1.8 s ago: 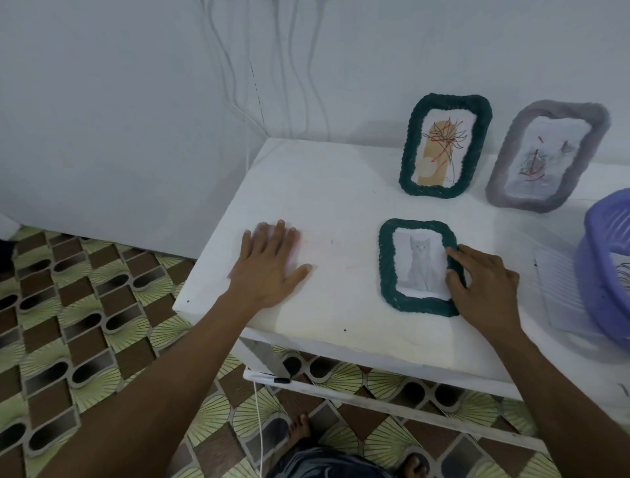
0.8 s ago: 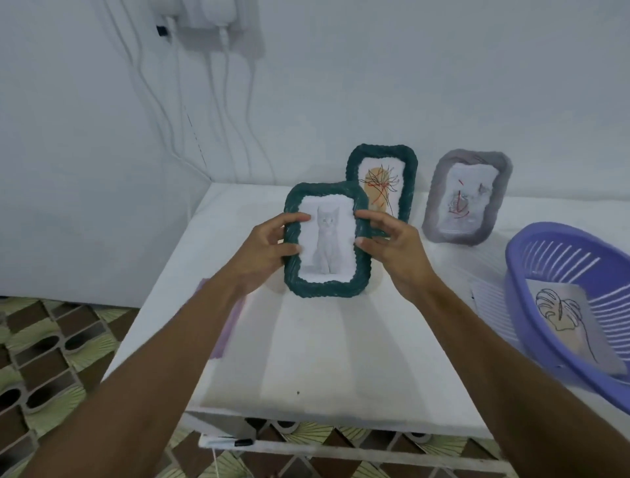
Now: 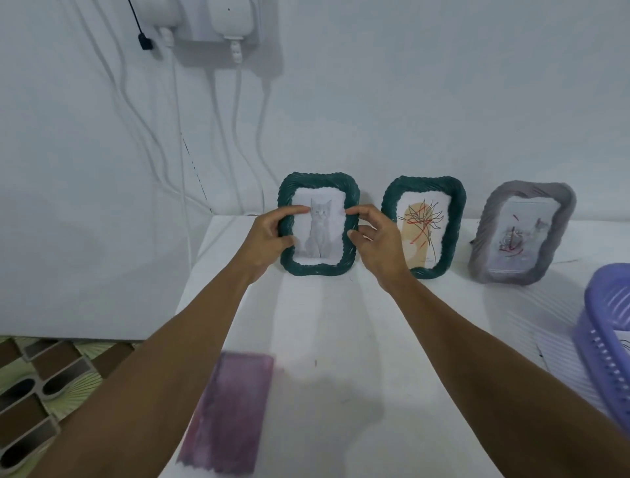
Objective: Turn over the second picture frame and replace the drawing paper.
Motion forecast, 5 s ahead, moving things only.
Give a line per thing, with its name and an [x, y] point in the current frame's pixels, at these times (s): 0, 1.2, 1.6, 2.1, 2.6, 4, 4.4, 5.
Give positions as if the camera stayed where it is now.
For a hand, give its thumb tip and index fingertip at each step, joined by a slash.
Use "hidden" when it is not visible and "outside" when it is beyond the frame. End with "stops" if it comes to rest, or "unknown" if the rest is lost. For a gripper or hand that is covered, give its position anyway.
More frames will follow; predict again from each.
green picture frame with plant drawing: [423, 226] [425, 230] [447, 288] [460, 333] [443, 368] [427, 389] [432, 388] [445, 403]
brown cardboard back panel: hidden hidden hidden [500, 373] [447, 373] [429, 389] [434, 390] [447, 404]
paper with spiky plant drawing: [422, 228] [429, 233] [457, 294] [476, 331] hidden hidden hidden hidden
left hand: [291, 248]/[308, 213] [405, 247]/[409, 226] [409, 289]/[419, 260] [481, 398]/[491, 342] [405, 399]/[411, 356] [397, 323]/[390, 295] [399, 334]/[388, 303] [425, 477]/[415, 441]
right hand: [352, 235]/[346, 215] [470, 220]/[466, 200] [506, 274]/[503, 247] [502, 306]/[484, 277] [468, 402]/[463, 373] [450, 330]/[455, 309] [458, 341]/[457, 325] outside/[486, 448]

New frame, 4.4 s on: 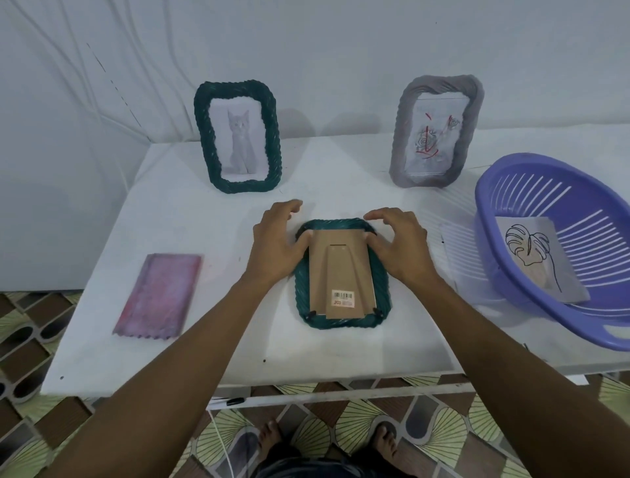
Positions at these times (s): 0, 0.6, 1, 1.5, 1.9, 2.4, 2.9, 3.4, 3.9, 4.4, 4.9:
brown cardboard back panel: [342, 273] [341, 276] [342, 279] [343, 279] [341, 275] [338, 270] [324, 254] [259, 269] [255, 272] stops
paper with spiky plant drawing: hidden hidden hidden hidden hidden hidden [346, 307] [346, 307] [346, 307] [346, 307] [323, 285]
left hand: [312, 229]/[303, 203] [315, 328]/[315, 307] [314, 328]/[316, 315] [326, 285]/[321, 262] [361, 292]/[335, 250] [363, 291]/[326, 233] [346, 276]/[306, 221] [271, 287]/[250, 242] [270, 280]/[244, 252] [329, 277]/[307, 242] [315, 271]/[309, 243]
right hand: [365, 232]/[364, 218] [375, 330]/[374, 309] [373, 332]/[371, 317] [388, 295]/[382, 287] [376, 259]/[367, 251] [365, 267]/[364, 253] [367, 265]/[361, 254] [359, 272]/[354, 264] stops

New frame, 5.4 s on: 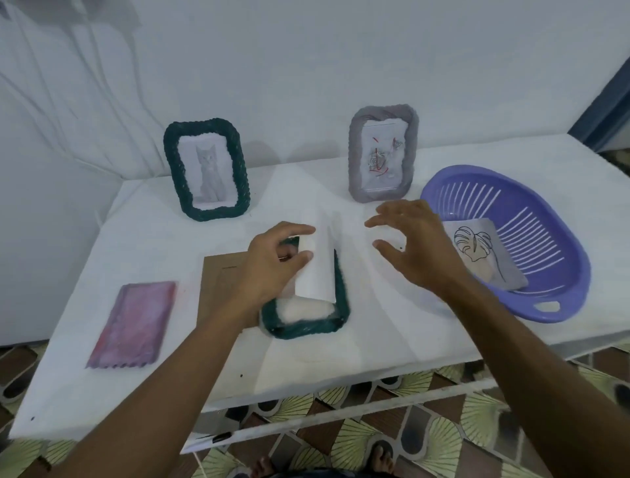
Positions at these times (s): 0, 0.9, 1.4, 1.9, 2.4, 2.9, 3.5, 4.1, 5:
paper with spiky plant drawing: [315, 258] [484, 264] hidden hidden hidden hidden hidden hidden hidden
paper with monstera leaf drawing: [481, 253] [481, 253] [481, 253] [488, 259] [484, 257] [493, 236] [327, 253] [305, 282] [302, 281]
purple plastic basket: [506, 241] [528, 232] [519, 236] [503, 240] stops
left hand: [311, 253]/[315, 231] [435, 260]/[428, 240] [432, 267]/[417, 246] [421, 234]/[415, 217] [445, 223]/[432, 205] [447, 223]/[429, 197] [312, 246]/[311, 227] [292, 283]/[288, 264] [286, 285]/[275, 256]
right hand: [374, 241]/[369, 222] [462, 222]/[453, 209] [438, 235]/[433, 220] [463, 240]/[461, 222] [462, 245]/[461, 224] [478, 218]/[482, 207] [350, 238]/[345, 228] [327, 275]/[326, 261] [324, 278]/[322, 260]

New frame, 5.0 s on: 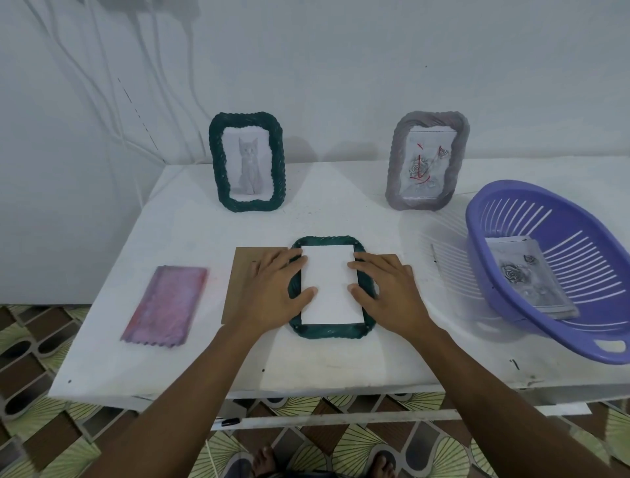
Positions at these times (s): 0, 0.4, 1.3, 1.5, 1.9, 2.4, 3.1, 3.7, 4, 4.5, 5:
brown cardboard back panel: [252, 282] [252, 282] [252, 282] [252, 282] [252, 282] [252, 282] [252, 287] [294, 268] [323, 266] [332, 276] [330, 283]
left hand: [314, 286]/[304, 255] [315, 286]/[303, 256] [314, 285]/[305, 254] [315, 285]/[306, 254] [313, 286]/[304, 256] [312, 284]/[301, 254] [260, 301]/[257, 272] [301, 287]/[297, 247] [336, 278]/[326, 244] [310, 283]/[310, 252] [310, 288]/[307, 264]
right hand: [352, 284]/[351, 265] [351, 285]/[350, 265] [349, 283]/[351, 262] [348, 283]/[352, 262] [348, 283]/[350, 263] [349, 283]/[351, 262] [351, 282]/[353, 260] [350, 265]/[350, 246] [350, 265]/[346, 247] [360, 267]/[354, 253] [355, 274]/[349, 260]

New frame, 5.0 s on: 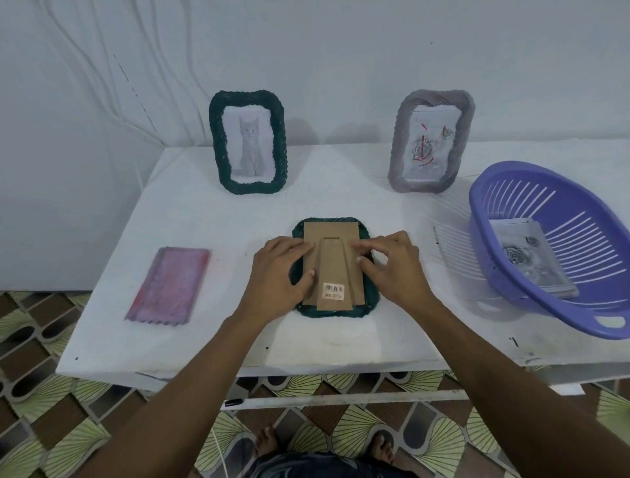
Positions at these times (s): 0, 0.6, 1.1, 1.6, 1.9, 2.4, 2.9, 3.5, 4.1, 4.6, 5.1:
green picture frame with plant drawing: [334, 267] [334, 267] [333, 267] [333, 268] [334, 269] [333, 268] [334, 271] [330, 270] [300, 265] [297, 263] [245, 247]
brown cardboard back panel: [333, 264] [333, 268] [332, 268] [333, 269] [334, 270] [333, 269] [333, 270] [329, 269] [300, 263] [296, 261] [234, 270]
left hand: [312, 268]/[310, 245] [312, 271]/[308, 252] [308, 248]/[307, 234] [307, 233]/[309, 220] [307, 233]/[311, 226] [305, 245]/[309, 226] [310, 309]/[311, 278] [306, 305]/[306, 283] [305, 273]/[306, 251] [347, 281]/[338, 259] [253, 234]/[261, 210]
right hand: [357, 255]/[351, 240] [359, 263]/[353, 254] [358, 242]/[354, 234] [354, 236]/[353, 221] [354, 236]/[351, 225] [363, 245]/[358, 229] [364, 309]/[357, 284] [356, 303]/[354, 286] [371, 268]/[368, 248] [381, 271]/[377, 251] [308, 252]/[301, 233]

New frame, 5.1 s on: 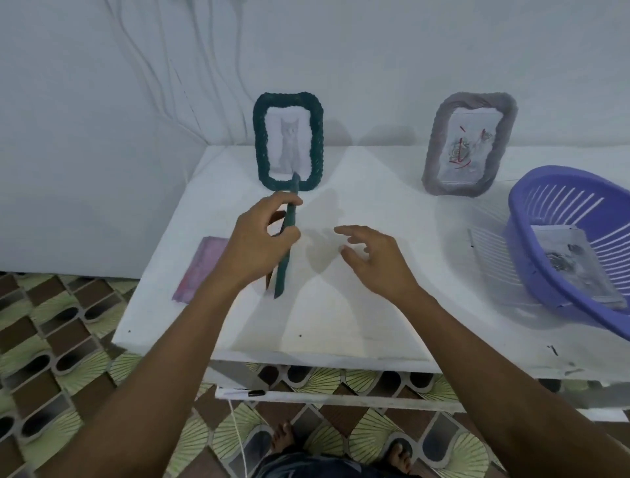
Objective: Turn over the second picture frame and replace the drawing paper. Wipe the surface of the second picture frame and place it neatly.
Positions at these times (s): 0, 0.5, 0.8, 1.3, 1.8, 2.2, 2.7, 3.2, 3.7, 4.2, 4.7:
pink cloth: [200, 268] [200, 268] [200, 268] [200, 268] [224, 262] [291, 237] [347, 265] [350, 241] [351, 240] [343, 269] [353, 233]
green picture frame with plant drawing: [286, 237] [322, 236] [359, 252] [359, 260] [361, 260] [359, 259] [362, 268] [356, 262] stops
paper with monstera leaf drawing: hidden [322, 233] [358, 250] [360, 258] [361, 258] [359, 257] [364, 267] [360, 263] [360, 262] [360, 259] [360, 265]
left hand: [293, 225]/[302, 203] [286, 240]/[295, 210] [331, 264]/[327, 233] [331, 268]/[328, 244] [234, 268]/[236, 246] [289, 242]/[298, 217] [352, 277]/[366, 262] [351, 248]/[360, 238] [351, 246]/[359, 233] [341, 278]/[357, 268] [360, 240]/[367, 226]
right hand: [342, 246]/[336, 229] [354, 238]/[353, 220] [389, 254]/[387, 236] [390, 260]/[389, 246] [392, 257]/[391, 244] [391, 259]/[389, 246] [393, 260]/[387, 250] [384, 263]/[384, 248] stops

